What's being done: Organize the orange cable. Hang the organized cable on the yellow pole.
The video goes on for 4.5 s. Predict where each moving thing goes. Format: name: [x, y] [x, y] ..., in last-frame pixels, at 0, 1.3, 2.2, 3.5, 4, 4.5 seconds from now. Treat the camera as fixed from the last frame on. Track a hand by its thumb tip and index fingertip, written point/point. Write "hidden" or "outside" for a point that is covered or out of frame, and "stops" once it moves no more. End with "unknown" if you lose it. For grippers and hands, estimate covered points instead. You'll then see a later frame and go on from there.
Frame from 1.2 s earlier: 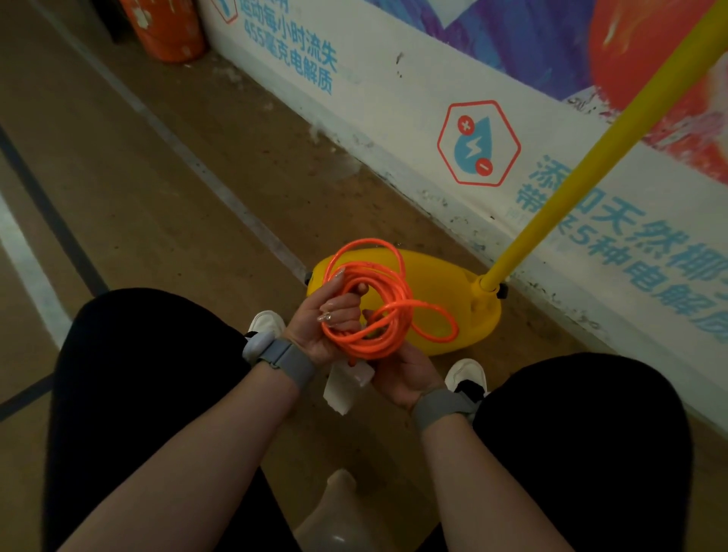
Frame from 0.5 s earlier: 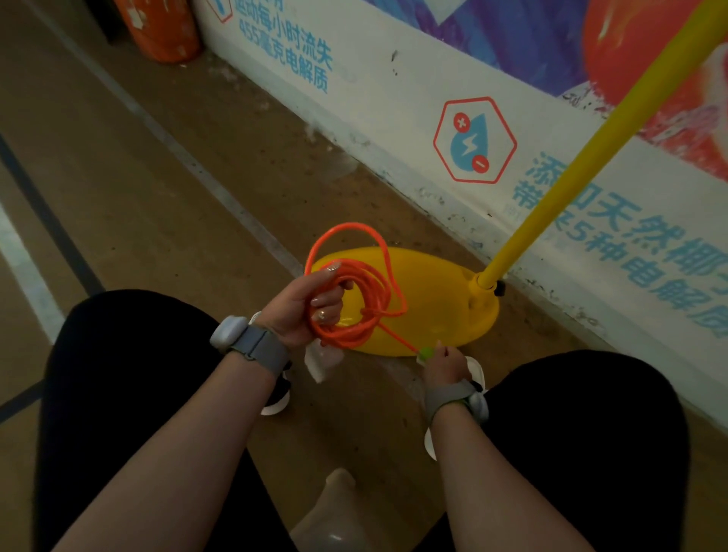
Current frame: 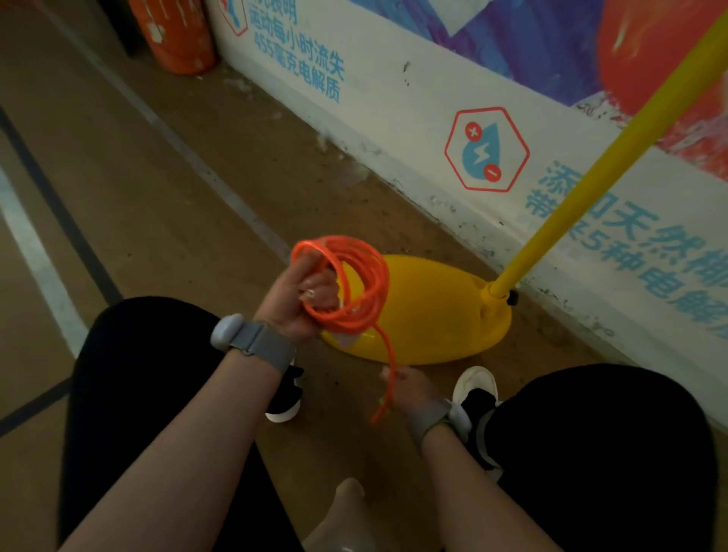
orange extension cable with white power strip: [346, 285] [374, 303] [476, 91] outside outside outside
left hand: [329, 246]/[325, 267] [362, 277]/[367, 294] [484, 53]/[483, 29] outside outside outside
right hand: [385, 371]/[381, 376] [426, 294]/[423, 324] [502, 72]/[517, 89] outside outside outside

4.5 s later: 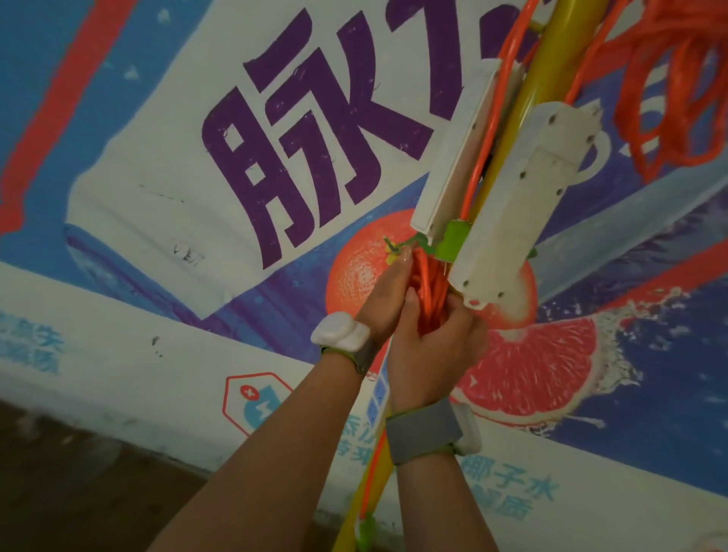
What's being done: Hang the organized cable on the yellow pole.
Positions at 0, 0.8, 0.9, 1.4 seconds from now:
orange extension cable with white power strip: [429, 289] [414, 293] [416, 295] [419, 313]
left hand: [419, 258]/[440, 243] [400, 260]/[402, 262] [382, 270]/[384, 266] [329, 293]/[350, 290]
right hand: [411, 289]/[436, 295] [403, 320]/[433, 307] [406, 325]/[434, 312] [354, 319]/[352, 333]

